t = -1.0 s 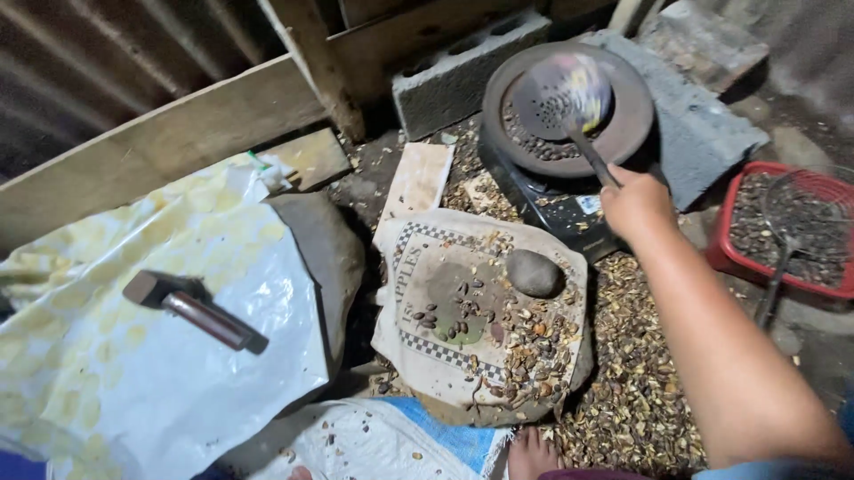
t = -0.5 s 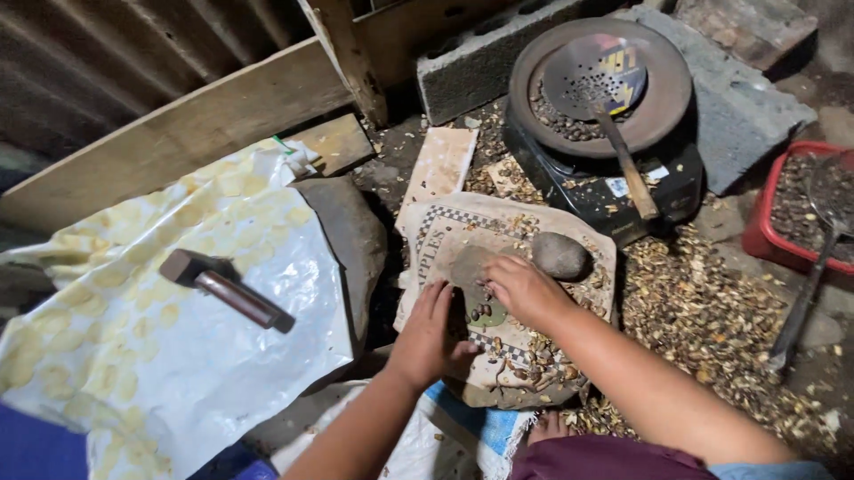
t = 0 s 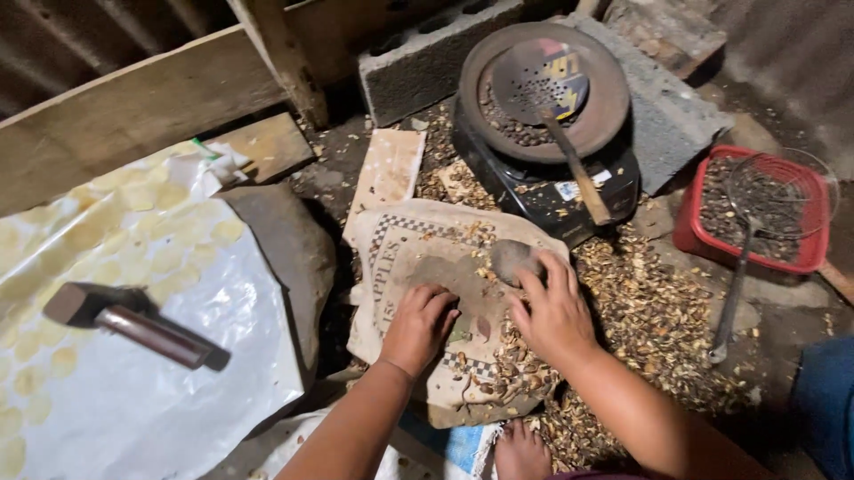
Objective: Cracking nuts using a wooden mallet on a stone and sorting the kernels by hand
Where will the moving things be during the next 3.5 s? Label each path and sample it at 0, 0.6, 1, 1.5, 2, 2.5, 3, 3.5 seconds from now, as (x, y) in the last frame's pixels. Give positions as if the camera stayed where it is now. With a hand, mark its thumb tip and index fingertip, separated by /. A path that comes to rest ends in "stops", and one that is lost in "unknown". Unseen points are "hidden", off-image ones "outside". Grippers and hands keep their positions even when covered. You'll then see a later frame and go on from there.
round grey pounding stone: (516, 263) (493, 286) (483, 287) (463, 295) (460, 282) (459, 274) (471, 291) (456, 275)
left hand: (457, 314)/(457, 299) (474, 313)/(459, 299) (447, 309)/(444, 301) (441, 304)/(439, 297) (452, 304)/(439, 297) (425, 303)/(425, 293) (449, 296)/(439, 291) (425, 310)/(429, 288)
right hand: (513, 292)/(519, 270) (495, 291)/(489, 259) (471, 297)/(479, 272) (453, 300)/(445, 273) (457, 293)/(455, 267) (450, 282)/(455, 258) (462, 301)/(468, 275) (456, 285)/(454, 257)

